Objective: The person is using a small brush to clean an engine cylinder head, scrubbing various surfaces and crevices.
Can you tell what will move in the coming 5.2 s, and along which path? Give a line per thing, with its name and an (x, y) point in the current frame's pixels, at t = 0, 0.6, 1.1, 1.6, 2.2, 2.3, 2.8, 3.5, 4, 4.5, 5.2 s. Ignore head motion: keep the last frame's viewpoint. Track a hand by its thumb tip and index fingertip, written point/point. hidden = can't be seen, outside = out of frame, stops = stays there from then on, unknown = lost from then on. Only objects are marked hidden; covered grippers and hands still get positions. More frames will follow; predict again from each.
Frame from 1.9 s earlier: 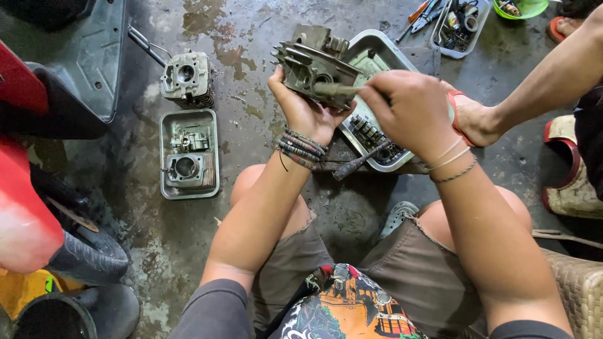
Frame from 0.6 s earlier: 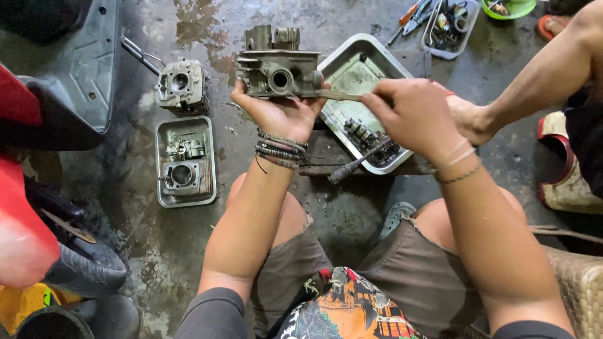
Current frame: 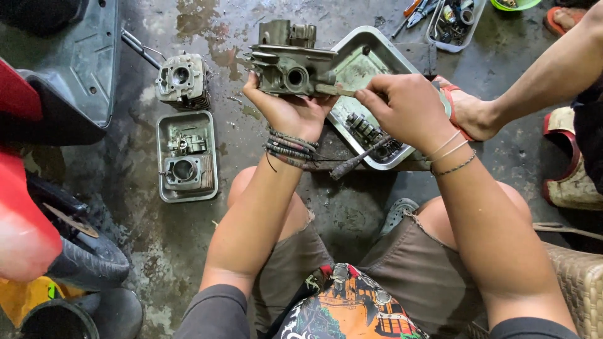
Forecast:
grey finned engine cylinder head: (292, 62) (308, 53) (308, 54) (312, 54) (303, 56) (303, 56) (303, 59) (306, 60) (321, 65) (337, 77) (327, 68)
small cleaning brush: (349, 92) (349, 80) (352, 94) (363, 100) (353, 95) (345, 98) (345, 96) (344, 106) (387, 74) (412, 60) (387, 60)
left hand: (252, 73)/(293, 55) (297, 70)/(279, 68) (305, 64)/(274, 63) (310, 64)/(274, 62) (300, 60)/(267, 66) (300, 59)/(268, 65) (292, 62)/(269, 68) (305, 66)/(269, 63) (322, 70)/(280, 39) (318, 84)/(302, 43) (297, 73)/(302, 47)
right hand: (363, 92)/(373, 101) (365, 83)/(380, 96) (366, 100)/(386, 109) (384, 101)/(405, 111) (373, 100)/(381, 102) (361, 103)/(367, 106) (365, 105)/(367, 106) (364, 113)/(368, 116) (406, 77)/(402, 78) (431, 59)/(438, 57) (410, 87)/(408, 67)

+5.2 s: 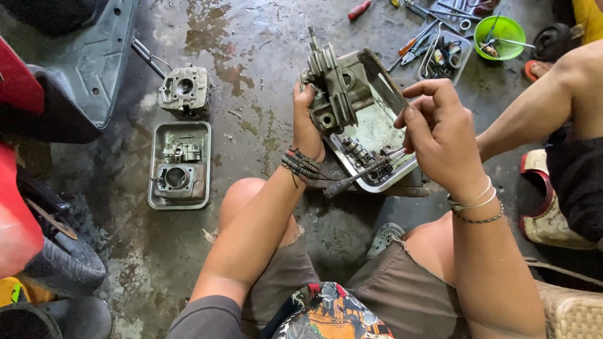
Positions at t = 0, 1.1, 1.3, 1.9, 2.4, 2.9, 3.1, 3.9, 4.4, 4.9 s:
grey finned engine cylinder head: (334, 89) (337, 94) (346, 98) (331, 92) (340, 93) (346, 102) (347, 102) (343, 105) (362, 97) (369, 94)
small cleaning brush: (392, 87) (395, 82) (389, 78) (398, 117) (391, 108) (395, 102) (399, 80) (383, 100) (417, 84) (437, 76)
left hand: (308, 91)/(314, 69) (361, 123)/(297, 53) (368, 130)/(313, 59) (367, 126)/(300, 66) (379, 127)/(326, 67) (369, 132)/(341, 73) (366, 134)/(342, 72) (355, 141)/(341, 70) (363, 129)/(359, 50) (369, 122)/(375, 40)
right hand: (410, 112)/(410, 95) (418, 98)/(408, 91) (411, 96)/(402, 88) (424, 131)/(413, 120) (416, 134)/(404, 117) (424, 124)/(407, 106) (424, 103)/(409, 85) (403, 121)/(391, 105) (434, 109)/(425, 89) (454, 102)/(446, 82)

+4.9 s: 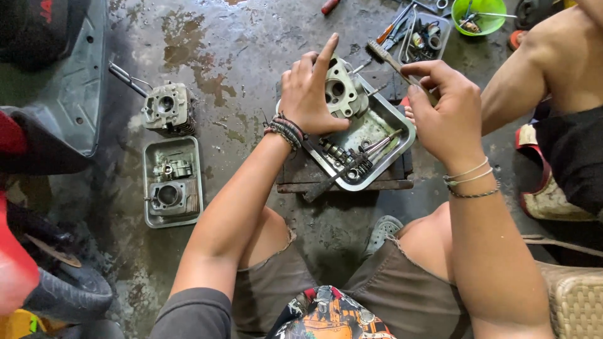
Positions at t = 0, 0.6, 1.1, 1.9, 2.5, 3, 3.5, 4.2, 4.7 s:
grey finned engine cylinder head: (339, 90) (346, 96) (346, 97) (337, 93) (333, 91) (333, 92) (332, 91) stops
small cleaning brush: (396, 66) (369, 92) (369, 91) (359, 98) (348, 108) (356, 79) (344, 92) (319, 89) (317, 89)
left hand: (346, 118)/(334, 36) (347, 123)/(342, 39) (351, 124)/(345, 43) (338, 133)/(301, 61) (335, 131)/(299, 65) (337, 131)/(301, 63) (338, 129)/(301, 64) (326, 125)/(279, 61) (331, 123)/(281, 60)
right hand: (416, 91)/(405, 71) (392, 107)/(379, 93) (391, 105)/(378, 93) (377, 107)/(364, 99) (359, 113)/(343, 109) (372, 93)/(362, 81) (360, 105)/(350, 95) (331, 103)/(322, 90) (330, 108)/(322, 92)

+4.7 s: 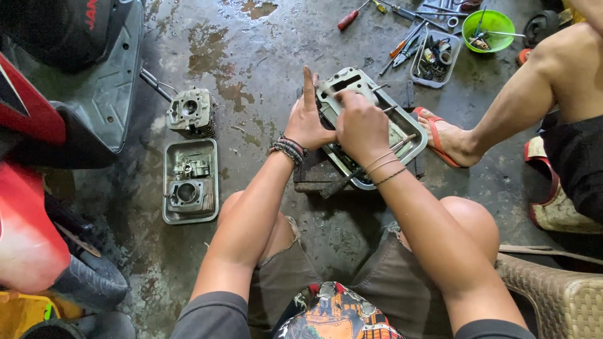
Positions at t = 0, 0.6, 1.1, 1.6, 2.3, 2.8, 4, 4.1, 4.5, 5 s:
small cleaning brush: (335, 95) (380, 101) (372, 122) (389, 125) (375, 104) (373, 100) (372, 99) (376, 108) (356, 109) (377, 92)
right hand: (347, 114)/(340, 99) (385, 109)/(377, 94) (394, 139)/(383, 128) (411, 139)/(400, 131) (397, 110)/(384, 108) (386, 111)/(380, 102) (390, 112)/(383, 100) (395, 119)/(388, 109) (367, 121)/(359, 110) (388, 110)/(378, 97)

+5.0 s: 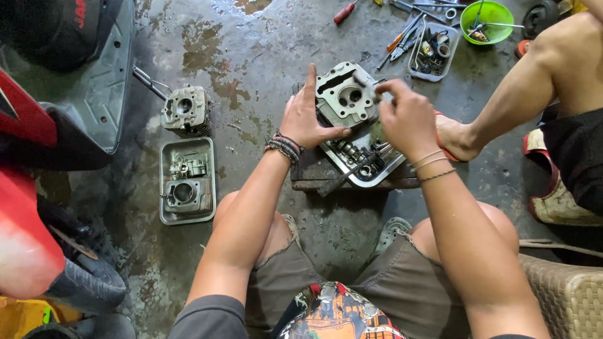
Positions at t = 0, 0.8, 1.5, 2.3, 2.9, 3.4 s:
small cleaning brush: (375, 89) (353, 107) (362, 102) (366, 103) (373, 97) (359, 106)
right hand: (386, 108)/(375, 94) (373, 120)/(359, 111) (377, 117)/(364, 105) (380, 118)/(369, 108) (382, 110)/(368, 96) (378, 118)/(364, 110)

